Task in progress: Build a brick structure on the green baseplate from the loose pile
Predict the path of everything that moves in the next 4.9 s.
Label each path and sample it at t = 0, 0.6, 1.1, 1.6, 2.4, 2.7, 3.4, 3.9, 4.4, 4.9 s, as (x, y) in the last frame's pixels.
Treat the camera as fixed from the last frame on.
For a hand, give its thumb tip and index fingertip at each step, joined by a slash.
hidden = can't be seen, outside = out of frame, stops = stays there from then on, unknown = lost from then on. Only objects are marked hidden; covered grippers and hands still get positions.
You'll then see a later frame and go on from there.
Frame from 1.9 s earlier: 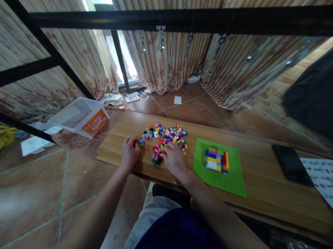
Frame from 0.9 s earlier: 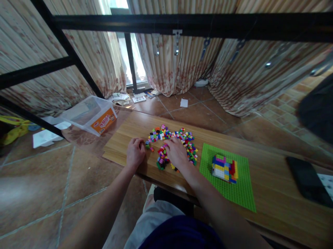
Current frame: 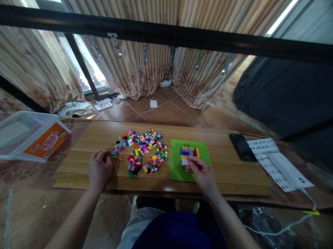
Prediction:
pink brick: (188, 160) (192, 151) (191, 151) (190, 151) (190, 150) (190, 150) (189, 149) (190, 149) (191, 150) (191, 152)
right hand: (189, 160)/(186, 157) (195, 151)/(191, 152) (194, 151)/(190, 153) (195, 152)/(190, 153) (194, 152)/(191, 153) (194, 151)/(191, 153) (191, 147)/(191, 146) (193, 147)/(192, 146) (186, 148)/(183, 147) (150, 151)/(147, 153)

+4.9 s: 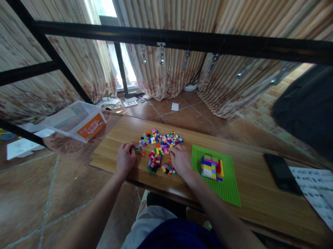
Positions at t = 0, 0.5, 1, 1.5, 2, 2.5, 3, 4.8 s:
red brick: hidden hidden hidden (171, 157) (220, 166) (219, 169) (214, 166) (214, 163)
right hand: (171, 152)/(167, 153) (169, 151)/(164, 153) (154, 148)/(156, 148) (168, 158)/(170, 158) (223, 168)/(218, 163) (220, 170)/(218, 165) (214, 169)/(213, 163) (216, 162)/(216, 160)

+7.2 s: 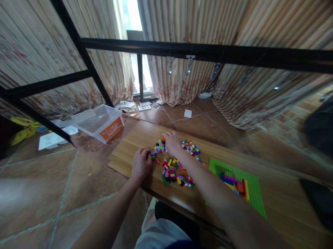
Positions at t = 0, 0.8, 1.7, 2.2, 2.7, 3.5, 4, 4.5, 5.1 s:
orange brick: hidden hidden (188, 149) (241, 191) (240, 184) (240, 184) (234, 181) (234, 181) (236, 184)
right hand: (167, 141)/(162, 138) (181, 148)/(177, 143) (187, 152)/(186, 146) (239, 192)/(240, 186) (245, 188)/(235, 180) (253, 186)/(252, 180) (239, 179)/(250, 176) (238, 180)/(247, 175) (239, 177)/(240, 168)

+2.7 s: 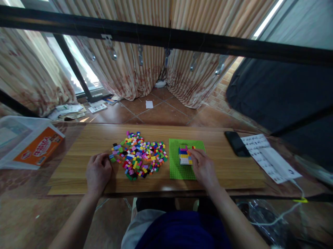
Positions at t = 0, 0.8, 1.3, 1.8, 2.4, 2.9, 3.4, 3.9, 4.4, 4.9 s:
right hand: (192, 154)/(186, 151) (197, 151)/(197, 146) (190, 149)/(197, 144) (189, 150)/(195, 144) (186, 148)/(187, 141) (135, 147)/(131, 146) (129, 136)/(127, 132) (127, 144)/(124, 145) (124, 150)/(119, 151) (136, 145)/(131, 146)

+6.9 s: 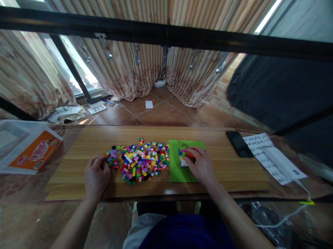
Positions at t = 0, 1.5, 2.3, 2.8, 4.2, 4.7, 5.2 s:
right hand: (184, 156)/(185, 151) (187, 152)/(197, 145) (194, 159)/(194, 152) (170, 163)/(167, 159) (162, 153)/(158, 150) (160, 154)/(156, 153) (152, 164)/(148, 163)

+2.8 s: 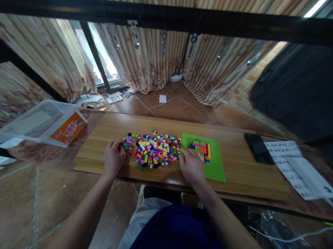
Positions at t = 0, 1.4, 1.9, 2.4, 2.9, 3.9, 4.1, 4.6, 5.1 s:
right hand: (181, 155)/(178, 152) (173, 145)/(169, 142) (171, 146)/(168, 144) (164, 154)/(160, 152) (162, 160)/(159, 158) (154, 160)/(151, 160) (148, 163)/(144, 162) (143, 161)/(141, 158) (146, 156)/(145, 159)

